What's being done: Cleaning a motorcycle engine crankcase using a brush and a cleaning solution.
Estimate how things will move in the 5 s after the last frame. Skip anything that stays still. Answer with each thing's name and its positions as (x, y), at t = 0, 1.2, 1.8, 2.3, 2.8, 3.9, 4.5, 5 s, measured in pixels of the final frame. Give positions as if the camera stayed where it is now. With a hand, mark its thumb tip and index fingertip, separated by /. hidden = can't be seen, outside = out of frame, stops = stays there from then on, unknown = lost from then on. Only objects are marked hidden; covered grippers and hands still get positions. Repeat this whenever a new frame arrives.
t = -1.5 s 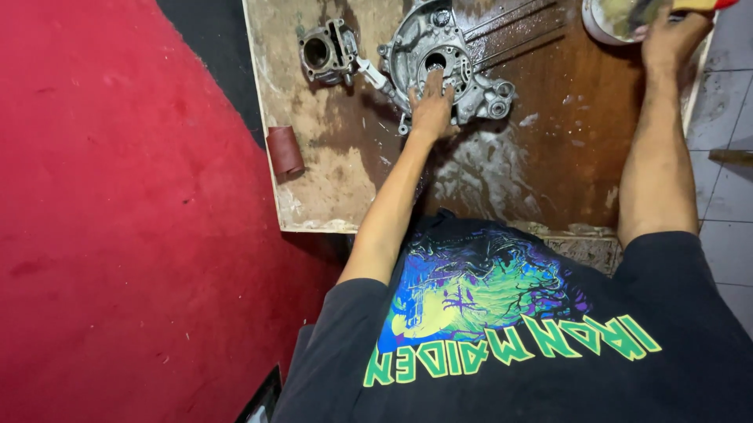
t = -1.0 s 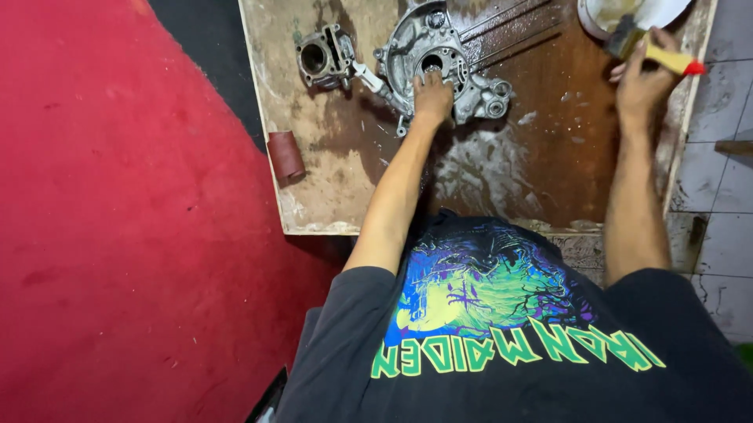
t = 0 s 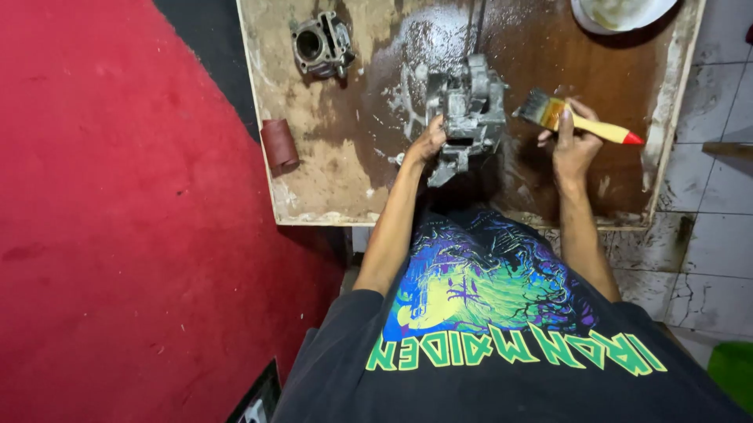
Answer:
silver metal engine crankcase: (462, 115) (466, 125) (472, 127) (469, 122) (465, 101) (459, 99) stops
yellow paintbrush with red tip: (579, 122) (550, 113) (556, 127) (526, 114) (537, 94) hidden hidden (709, 18)
left hand: (458, 130)/(467, 115) (474, 155)/(477, 130) (475, 153)/(480, 133) (443, 123)/(471, 122) (405, 106)/(416, 99) (422, 90)/(391, 92) (498, 127)/(477, 98) (504, 119)/(471, 112)
right hand: (565, 111)/(568, 101) (527, 97)/(525, 91) (550, 123)/(539, 128) (508, 134)/(491, 121) (504, 105)/(522, 94) (663, 10)/(653, 12) unknown

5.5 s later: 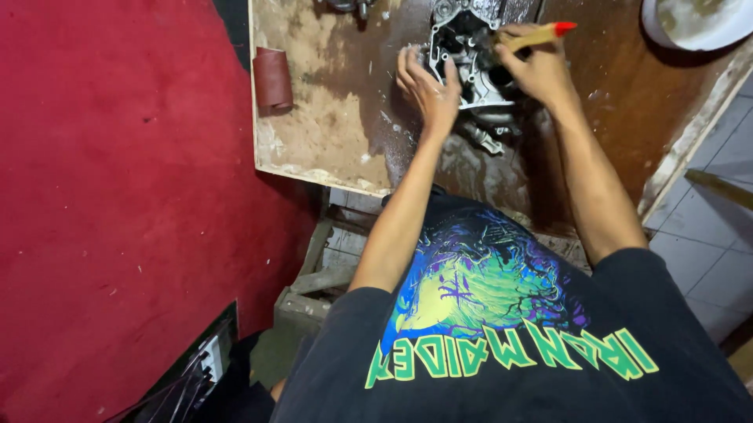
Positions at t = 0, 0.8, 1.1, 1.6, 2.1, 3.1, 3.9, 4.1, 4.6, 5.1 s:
yellow paintbrush with red tip: (527, 39) (495, 45) (501, 15) (509, 22) (482, 13) (527, 34) (522, 27) (519, 30) (511, 36) (511, 28)
left hand: (452, 54)/(412, 47) (450, 49)/(422, 56) (454, 47)/(420, 50) (452, 48)/(418, 52) (450, 49)/(419, 54) (450, 46)/(418, 51) (456, 71)/(422, 72) (453, 64)/(428, 71) (441, 60)/(424, 66) (443, 56)/(422, 69)
right hand: (502, 50)/(506, 31) (477, 48)/(477, 35) (487, 24)/(492, 11) (490, 37)/(500, 35) (475, 23)/(483, 29) (509, 34)/(509, 35) (502, 37)/(514, 37) (496, 34)/(500, 34) (487, 42)/(491, 38) (487, 42)/(492, 44)

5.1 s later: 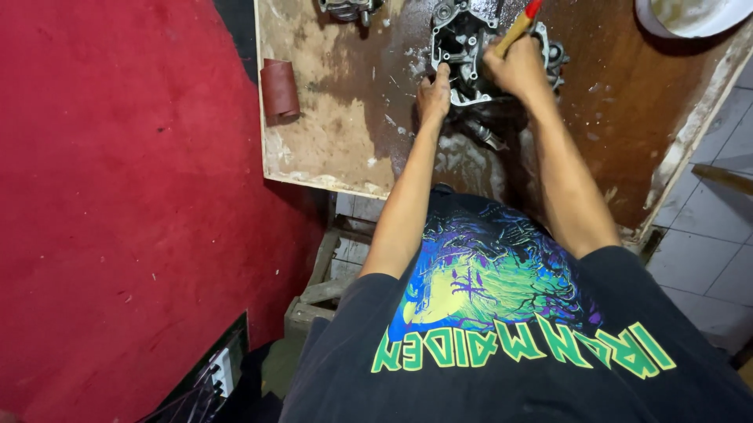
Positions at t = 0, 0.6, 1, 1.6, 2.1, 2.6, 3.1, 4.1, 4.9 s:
silver metal engine crankcase: (487, 65) (498, 67) (498, 64) (496, 60) (495, 67) (480, 65) (479, 76) stops
yellow paintbrush with red tip: (512, 34) (474, 34) (481, 32) (481, 18) (459, 41) (491, 53) (502, 66) (548, 48) (542, 122)
left hand: (445, 63)/(424, 76) (444, 63)/(427, 76) (444, 63)/(426, 75) (460, 75)/(423, 66) (470, 93)/(426, 68) (475, 91)/(416, 58) (474, 123)/(448, 59) (476, 124)/(449, 60) (489, 125)/(487, 52)
right hand: (488, 49)/(493, 50) (466, 33)/(467, 28) (469, 32)/(467, 28) (460, 17)/(460, 19) (444, 47)/(443, 53) (487, 68)/(493, 64) (495, 87)/(505, 92) (530, 54)/(544, 52) (529, 104)/(529, 102)

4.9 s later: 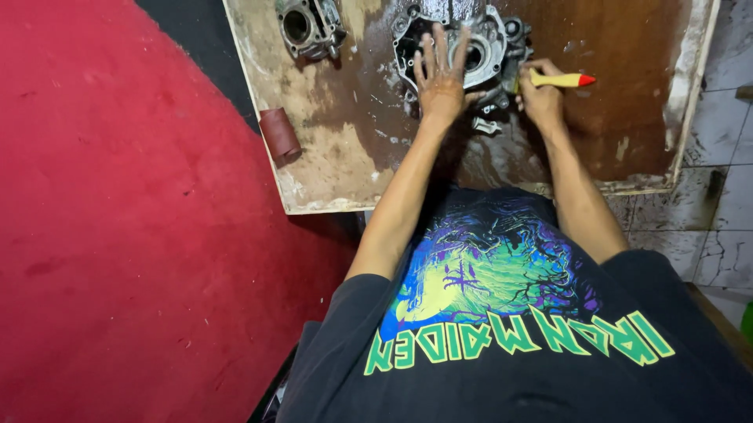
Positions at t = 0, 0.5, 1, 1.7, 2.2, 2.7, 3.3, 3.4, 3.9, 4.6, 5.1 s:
yellow paintbrush with red tip: (545, 81) (546, 77) (558, 67) (555, 66) (550, 77) (550, 54) (567, 53) (545, 61) (547, 81) (548, 87) (510, 114)
left hand: (485, 100)/(462, 30) (483, 99)/(467, 68) (483, 99)/(467, 69) (483, 101)/(463, 70) (481, 103)/(462, 73) (479, 102)/(462, 71) (480, 103)/(460, 75) stops
right hand: (525, 67)/(525, 64) (524, 71)/(525, 74) (535, 67)/(526, 76) (534, 73)/(525, 83) (544, 55)/(540, 54) (529, 46)/(525, 46) (552, 35)/(554, 29) (531, 42)/(535, 36) (518, 71)/(518, 63) (540, 75)/(550, 59) (503, 94)/(507, 75)

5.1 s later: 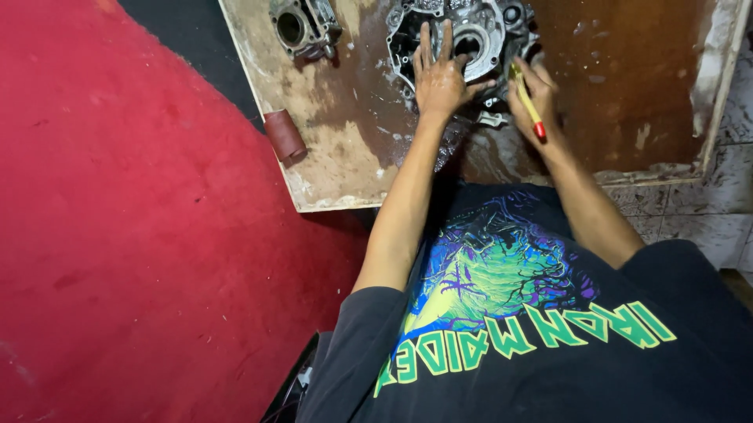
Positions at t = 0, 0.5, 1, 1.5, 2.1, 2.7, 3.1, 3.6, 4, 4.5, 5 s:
yellow paintbrush with red tip: (525, 96) (561, 75) (561, 77) (569, 59) (550, 82) (567, 70) (570, 66) (582, 56) (559, 75) (559, 74) (553, 58)
right hand: (517, 75)/(520, 54) (554, 64)/(552, 48) (543, 62)/(541, 50) (542, 57)/(541, 52) (523, 69)/(519, 61) (536, 68)/(532, 61) (547, 62)/(542, 62) (551, 49)/(547, 49) (534, 72)/(529, 69) (535, 65)/(533, 60) (521, 52)/(524, 44)

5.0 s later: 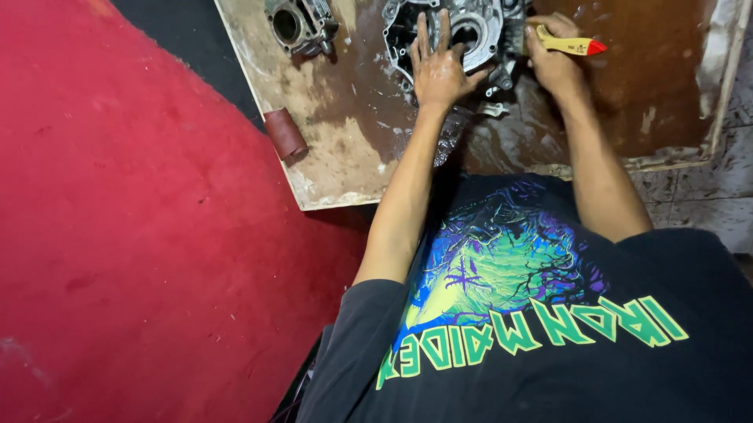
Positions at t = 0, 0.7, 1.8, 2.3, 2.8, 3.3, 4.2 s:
yellow paintbrush with red tip: (552, 43) (558, 66) (521, 93) (519, 95) (522, 93) (551, 58) (582, 23)
left hand: (486, 73)/(462, 49) (489, 72)/(459, 47) (459, 67)/(463, 48) (467, 87)/(466, 50) (460, 71)/(467, 47) (470, 88)/(465, 49) (475, 90)/(467, 50)
right hand: (519, 39)/(521, 31) (538, 49)/(533, 50) (504, 74)/(505, 69) (501, 79)/(504, 69) (506, 68)/(505, 64) (530, 42)/(529, 39) (564, 10)/(561, 12)

